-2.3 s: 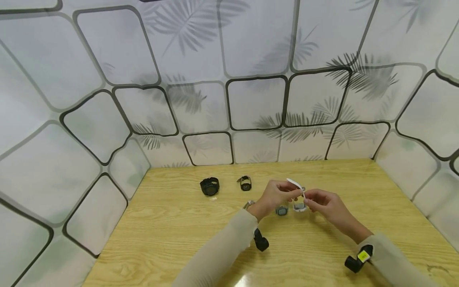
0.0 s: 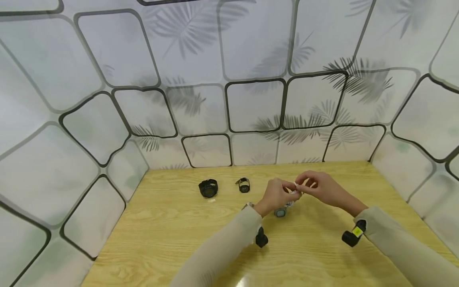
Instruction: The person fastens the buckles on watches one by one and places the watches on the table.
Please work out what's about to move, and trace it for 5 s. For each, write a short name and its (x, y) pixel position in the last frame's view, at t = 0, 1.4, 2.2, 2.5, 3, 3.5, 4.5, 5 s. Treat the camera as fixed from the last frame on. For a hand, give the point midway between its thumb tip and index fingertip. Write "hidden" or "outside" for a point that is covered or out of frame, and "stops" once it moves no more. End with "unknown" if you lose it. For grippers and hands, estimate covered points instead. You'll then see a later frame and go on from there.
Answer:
right hand: (296, 186) (304, 182) (304, 184) (304, 186) (303, 186) (303, 188) (302, 197) (301, 192)

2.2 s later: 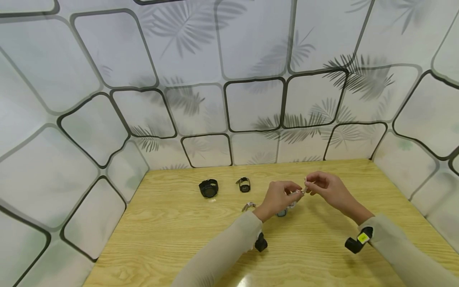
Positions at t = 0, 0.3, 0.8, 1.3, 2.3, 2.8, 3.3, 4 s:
right hand: (305, 183) (304, 185) (304, 185) (304, 187) (302, 196) (302, 191) (301, 194) (303, 188)

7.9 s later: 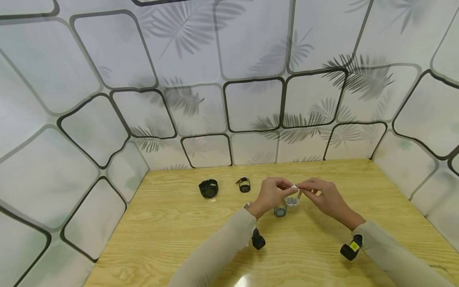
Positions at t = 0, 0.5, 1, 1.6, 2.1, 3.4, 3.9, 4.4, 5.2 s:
white wristwatch: (293, 196) (295, 192) (294, 191) (289, 190) (289, 189) (289, 187) (286, 183) (281, 182) (279, 182)
left hand: (296, 189) (295, 182) (294, 183) (291, 178) (291, 178) (287, 186) (284, 182) (279, 180) (276, 181)
right hand: (298, 188) (300, 187) (297, 190) (293, 189) (293, 188) (292, 185) (288, 181) (283, 179) (280, 180)

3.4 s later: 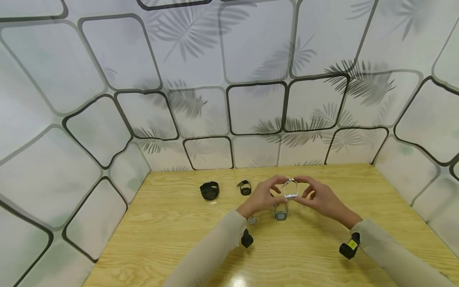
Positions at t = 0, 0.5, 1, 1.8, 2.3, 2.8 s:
white wristwatch: (290, 190) (287, 187) (282, 185) stops
left hand: (289, 189) (285, 185) (280, 183) stops
right hand: (294, 189) (289, 184) (285, 182) stops

